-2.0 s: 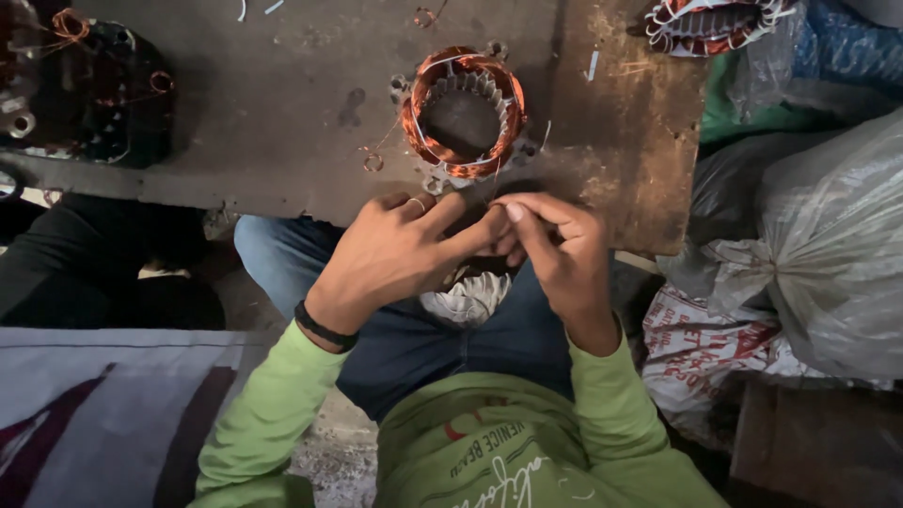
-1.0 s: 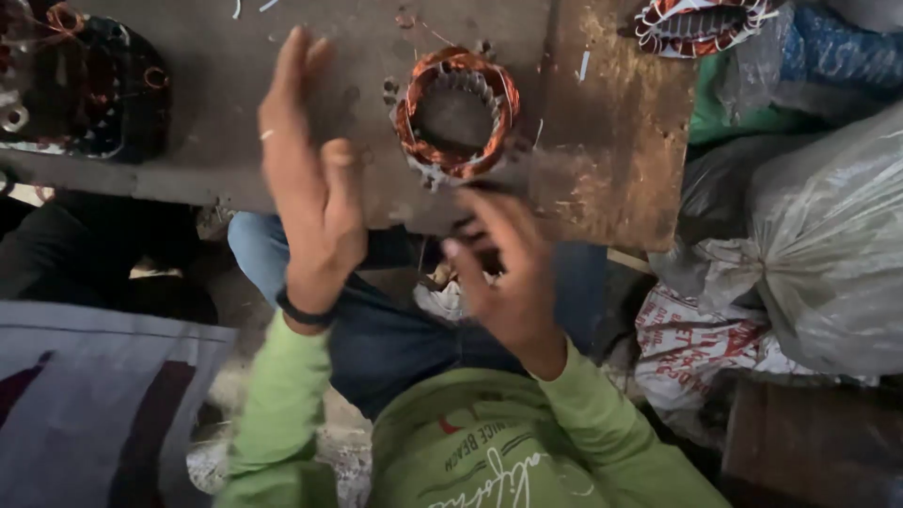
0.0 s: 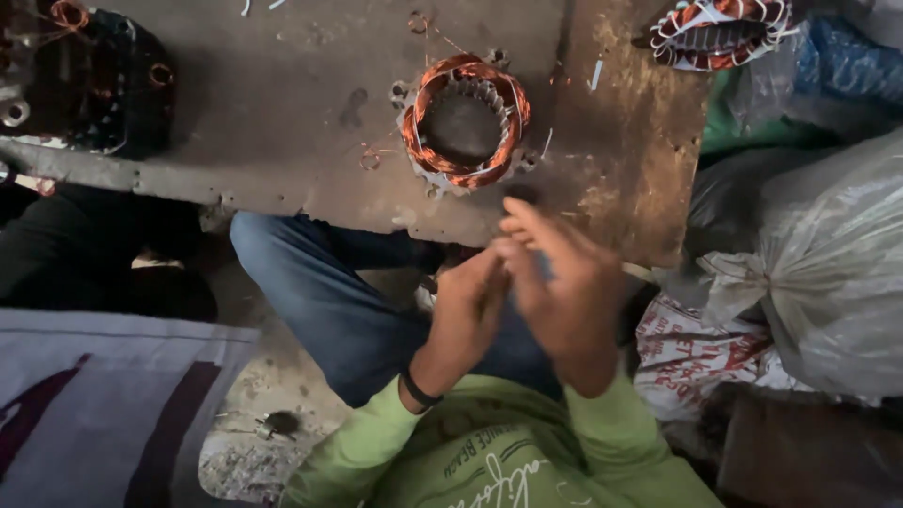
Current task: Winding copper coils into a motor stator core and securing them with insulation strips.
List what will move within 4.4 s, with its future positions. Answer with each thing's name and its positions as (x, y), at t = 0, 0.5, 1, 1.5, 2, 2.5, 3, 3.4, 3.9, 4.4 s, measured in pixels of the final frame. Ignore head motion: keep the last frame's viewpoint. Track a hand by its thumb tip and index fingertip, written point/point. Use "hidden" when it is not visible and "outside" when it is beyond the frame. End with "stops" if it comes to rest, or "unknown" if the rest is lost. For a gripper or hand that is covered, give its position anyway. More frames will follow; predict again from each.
left hand: (508, 269)/(513, 260) (480, 271)/(492, 245) (483, 225)/(505, 204) (489, 240)/(501, 207) (496, 268)/(502, 204) (485, 268)/(500, 209) (477, 259)/(465, 209) (485, 245)/(482, 236) (419, 276)/(417, 273) (328, 274)/(323, 285)
right hand: (513, 227)/(511, 196) (527, 228)/(525, 211) (540, 186)/(537, 175) (522, 203)/(520, 183) (534, 216)/(518, 208) (516, 212)/(498, 213) (550, 199)/(519, 203) (513, 211)/(499, 216) (518, 184)/(502, 111) (514, 174)/(460, 148)

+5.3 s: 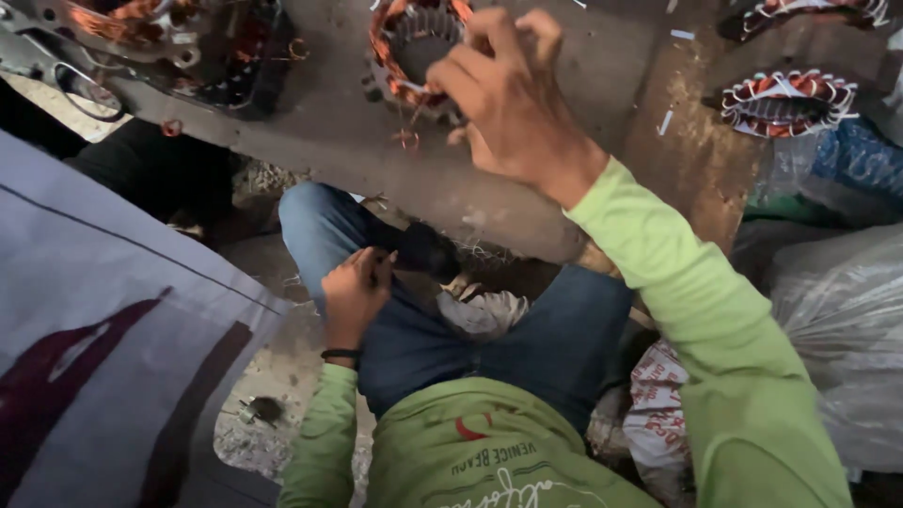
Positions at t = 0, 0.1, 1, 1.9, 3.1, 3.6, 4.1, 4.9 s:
copper-wound stator core: (426, 49) (406, 34) (401, 3) stops
copper-wound stator core: (785, 96) (785, 96) (785, 96) (787, 96) (571, 171) (569, 167) (565, 166) (560, 158)
left hand: (391, 255)/(382, 258) (391, 255)/(381, 260) (384, 263)/(368, 279) (538, 337)/(523, 332) (590, 236)/(591, 186) (613, 249)/(615, 190) (593, 131)/(617, 108) (577, 130)/(607, 111)
right hand: (460, 123)/(445, 86) (451, 99)/(430, 60) (475, 201)/(491, 109) (872, 103)/(826, 99) (611, 267)/(609, 244) (664, 212)/(704, 160) (581, 219)/(587, 192) (578, 229)/(580, 190)

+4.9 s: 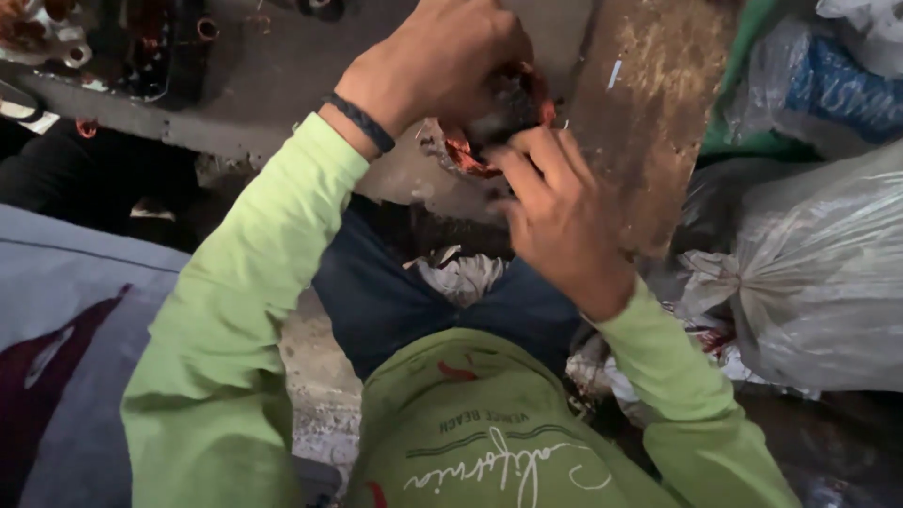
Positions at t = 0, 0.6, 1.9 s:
copper-wound stator core: (492, 116) (483, 111) (510, 108)
left hand: (493, 86)/(522, 60) (467, 67)/(495, 51) (518, 69)/(537, 57)
right hand: (499, 198)/(492, 157) (531, 159)/(495, 147) (511, 168)/(496, 128)

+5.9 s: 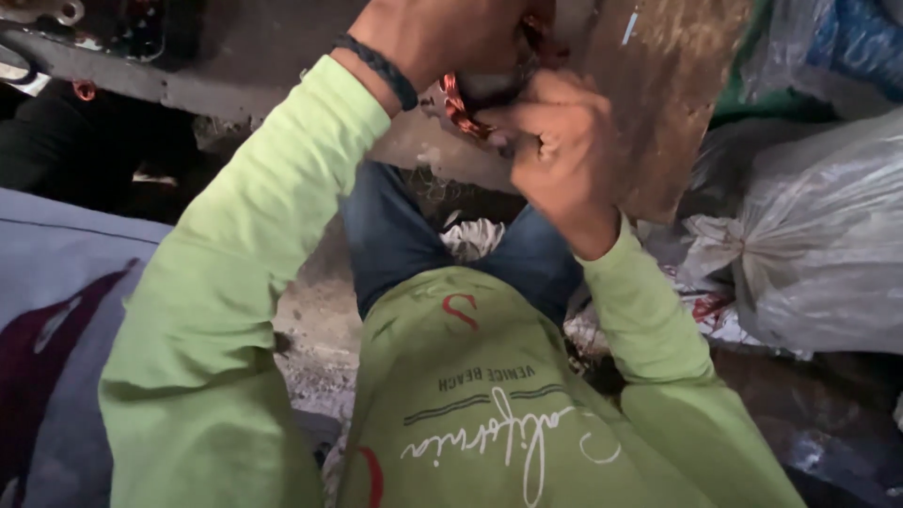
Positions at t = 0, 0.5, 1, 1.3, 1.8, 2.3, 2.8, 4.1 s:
copper-wound stator core: (501, 78) (500, 65) (497, 60) (497, 65) (497, 65) (492, 67) (492, 61) (495, 57)
right hand: (527, 132)/(485, 114) (548, 127)/(556, 76) (558, 171)/(578, 133) (498, 157)/(550, 119) (537, 129)/(549, 108) (538, 137)/(540, 118) (542, 203)/(544, 207) (573, 186)/(569, 172)

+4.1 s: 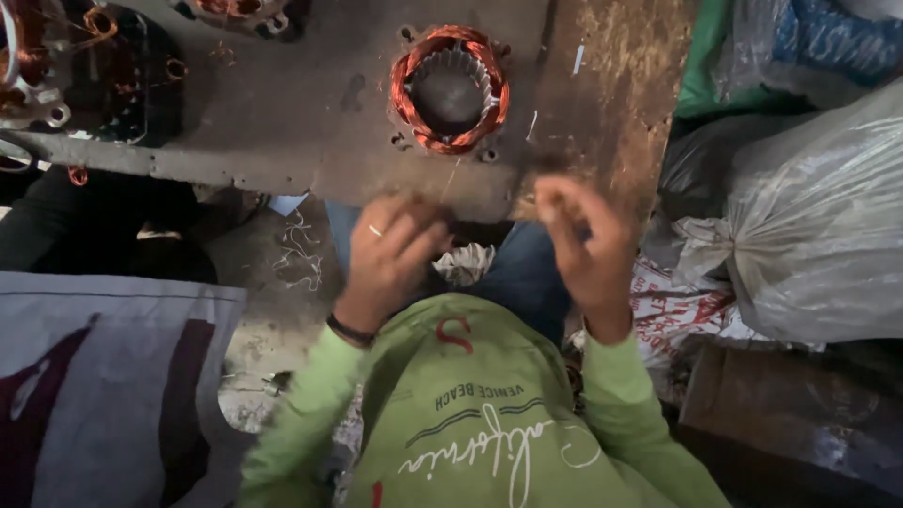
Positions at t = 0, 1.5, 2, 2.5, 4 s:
left hand: (433, 249)/(442, 225) (455, 178)/(469, 124) (453, 185)/(465, 135) (461, 209)/(491, 164) (456, 170)/(371, 45)
right hand: (541, 205)/(536, 191) (550, 236)/(546, 249) (512, 186)/(535, 165) (498, 222)/(490, 217) (637, 167)/(640, 168)

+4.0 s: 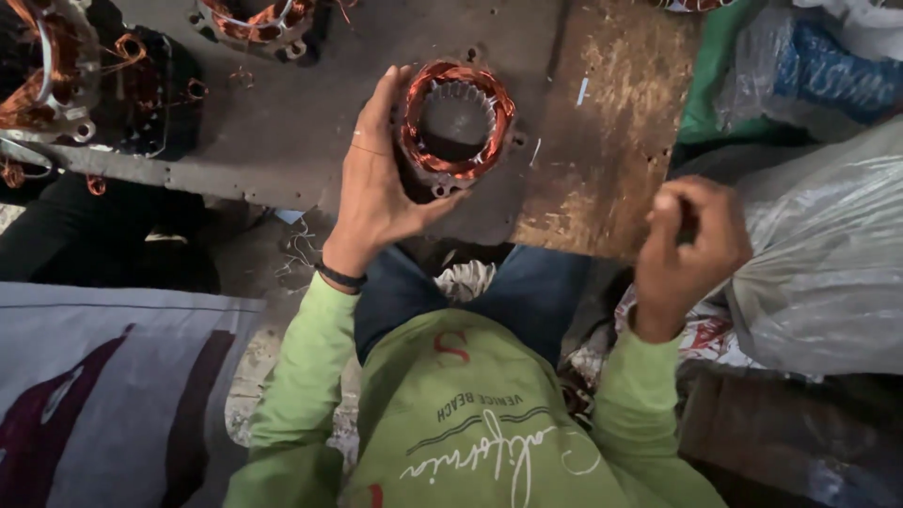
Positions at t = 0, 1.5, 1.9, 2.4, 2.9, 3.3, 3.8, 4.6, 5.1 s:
left hand: (463, 187)/(385, 68) (458, 193)/(385, 70) (458, 193)/(394, 75) (447, 190)/(372, 37) (458, 262)/(479, 224) (438, 330)/(453, 308) (465, 367)/(471, 351) (470, 179)/(487, 139) (462, 193)/(484, 154)
right hand: (640, 190)/(644, 191) (482, 186)/(497, 175) (486, 183)/(499, 171) (487, 269)/(496, 270) (476, 315)/(489, 313) (518, 215)/(528, 204) (501, 165)/(516, 140) (547, 182)/(532, 170) (662, 209)/(662, 219)

